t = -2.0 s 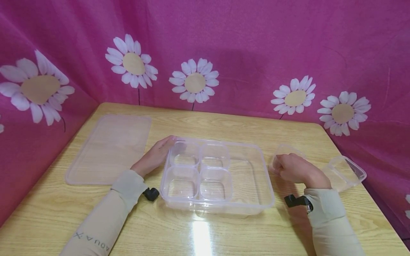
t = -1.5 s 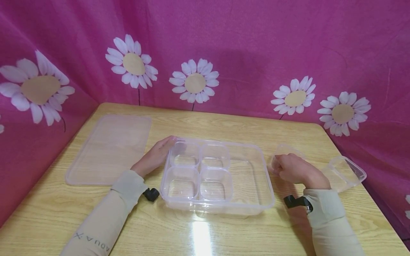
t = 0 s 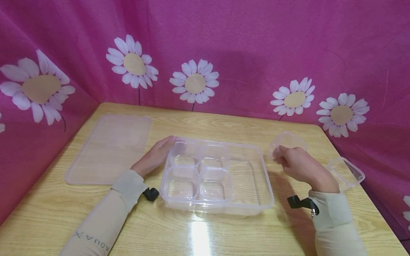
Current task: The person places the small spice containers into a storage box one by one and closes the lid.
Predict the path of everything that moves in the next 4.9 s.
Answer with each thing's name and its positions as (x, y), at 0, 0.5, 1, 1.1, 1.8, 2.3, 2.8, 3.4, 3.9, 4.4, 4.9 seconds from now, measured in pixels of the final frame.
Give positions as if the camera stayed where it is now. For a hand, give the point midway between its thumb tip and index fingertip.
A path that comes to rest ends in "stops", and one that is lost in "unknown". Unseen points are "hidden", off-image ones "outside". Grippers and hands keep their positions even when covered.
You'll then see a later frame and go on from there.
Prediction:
small clear plastic container: (286, 149) (286, 146) (284, 145) (284, 145) (276, 148) (268, 152) (260, 158) (250, 172) (245, 179) (245, 180) (246, 184)
right hand: (275, 161) (277, 159) (274, 160) (272, 161) (267, 165) (262, 170) (255, 176) (247, 187) (247, 193) (246, 197) (248, 197)

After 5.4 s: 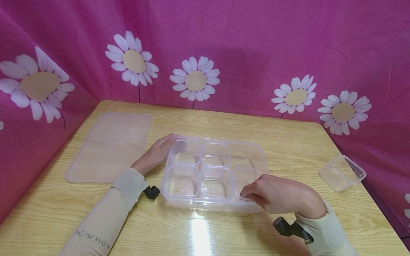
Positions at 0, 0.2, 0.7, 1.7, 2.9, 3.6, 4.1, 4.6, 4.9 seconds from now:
right hand: (253, 197) (252, 198) (246, 202) (245, 189) (253, 168) (270, 149) (282, 140) (296, 140) (309, 142)

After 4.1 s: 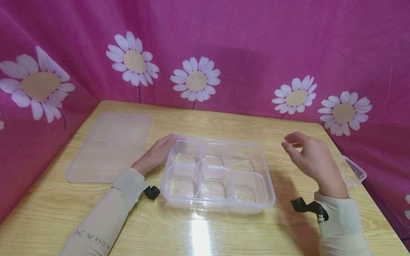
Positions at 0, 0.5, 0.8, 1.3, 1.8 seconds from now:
right hand: (283, 141) (296, 141) (309, 142) (318, 148) (323, 153)

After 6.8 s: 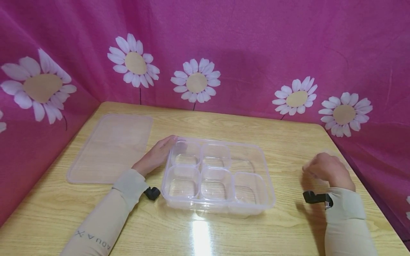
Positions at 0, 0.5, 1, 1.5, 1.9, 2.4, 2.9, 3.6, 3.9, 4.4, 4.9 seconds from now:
small clear plastic container: hidden (313, 163) (306, 157) (301, 153) (296, 149) (289, 146) (278, 145) (266, 145) (259, 149) (253, 151) (251, 154)

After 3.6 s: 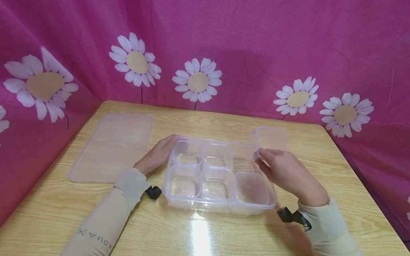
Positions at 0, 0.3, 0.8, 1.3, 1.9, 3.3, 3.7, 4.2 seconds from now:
small clear plastic container: (268, 145) (260, 148) (254, 151) (252, 154) (249, 156) stops
right hand: (258, 161) (254, 164) (252, 168) (248, 170) (246, 170) (243, 172) stops

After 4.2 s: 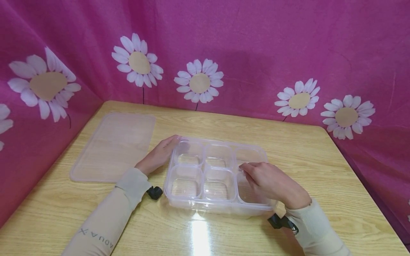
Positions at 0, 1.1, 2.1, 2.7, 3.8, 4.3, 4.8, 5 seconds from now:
right hand: (244, 171) (254, 155) (250, 158) (251, 154) (256, 146) stops

